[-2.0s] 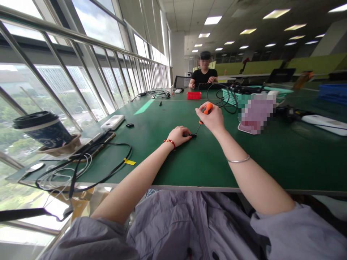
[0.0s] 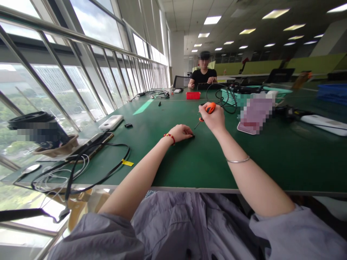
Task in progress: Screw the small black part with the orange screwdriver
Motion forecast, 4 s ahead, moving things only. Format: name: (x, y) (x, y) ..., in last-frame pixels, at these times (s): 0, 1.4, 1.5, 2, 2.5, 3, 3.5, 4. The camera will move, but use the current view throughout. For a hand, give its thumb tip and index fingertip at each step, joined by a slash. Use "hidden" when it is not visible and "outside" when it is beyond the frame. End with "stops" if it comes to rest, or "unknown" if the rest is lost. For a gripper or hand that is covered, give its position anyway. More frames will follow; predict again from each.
orange screwdriver: (205, 114) (197, 129) (197, 129) (197, 129) (196, 131) (198, 128) (199, 125) (203, 123)
right hand: (200, 107)/(200, 114) (194, 134)/(192, 131) (194, 134)/(192, 132) (194, 135)/(192, 132) (193, 138)/(192, 133) (194, 134)/(192, 131) (194, 130)/(192, 128) (198, 126)/(197, 126)

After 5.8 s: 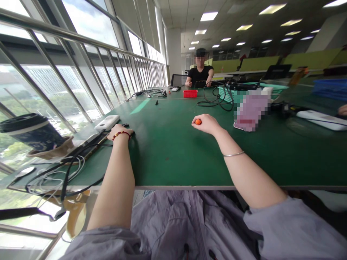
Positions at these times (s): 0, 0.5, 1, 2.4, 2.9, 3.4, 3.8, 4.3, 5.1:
orange screwdriver: (198, 122) (198, 122) (197, 122) (195, 128) (203, 108) (206, 110) (205, 112) stops
small black part: (133, 134) (133, 134) (134, 135) (191, 135) stops
left hand: (136, 132)/(126, 131) (138, 130)/(127, 131) (138, 133)/(131, 132) (189, 136)/(190, 135) stops
right hand: (194, 125)/(193, 126) (194, 125)/(193, 126) (194, 126)/(193, 126) (194, 136)/(196, 134) (194, 110)/(196, 112) (202, 102)/(201, 109) (201, 105)/(203, 111) (199, 106)/(202, 112) (198, 108)/(201, 111)

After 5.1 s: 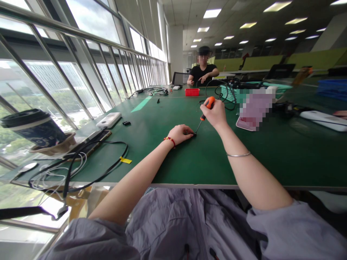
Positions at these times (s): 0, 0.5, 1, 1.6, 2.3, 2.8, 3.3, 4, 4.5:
right hand: (201, 106)/(204, 109) (201, 106)/(204, 109) (199, 108)/(203, 107) (198, 110)/(201, 109) (195, 110)/(200, 109) (196, 108)/(201, 106) unknown

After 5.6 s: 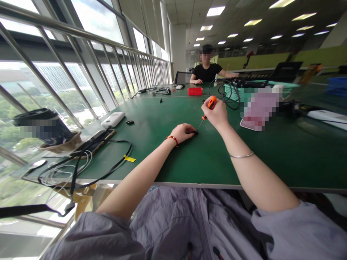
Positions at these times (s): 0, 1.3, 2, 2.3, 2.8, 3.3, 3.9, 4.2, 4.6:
right hand: (201, 104)/(205, 108) (198, 109)/(202, 109) (196, 107)/(200, 108) (195, 107)/(199, 103) (195, 104)/(200, 106) (194, 108)/(201, 104) (197, 110)/(200, 107) (195, 108)/(201, 103) (195, 108)/(200, 103)

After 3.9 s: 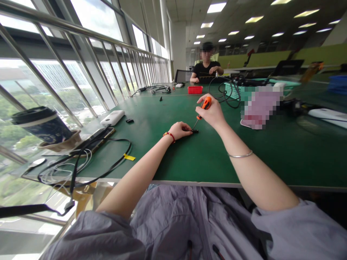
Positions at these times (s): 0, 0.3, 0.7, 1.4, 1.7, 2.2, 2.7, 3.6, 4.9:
orange screwdriver: (203, 110) (201, 108) (201, 108) (203, 110) (200, 110) (199, 111) (213, 106) (212, 107) (210, 110)
right hand: (197, 109)/(200, 105) (195, 106)/(201, 101) (195, 106)/(200, 101) (195, 106)/(198, 104) (196, 108)/(197, 102) (196, 105)/(199, 108) (214, 95)/(215, 101) (212, 97)/(215, 103) (209, 100)/(211, 105)

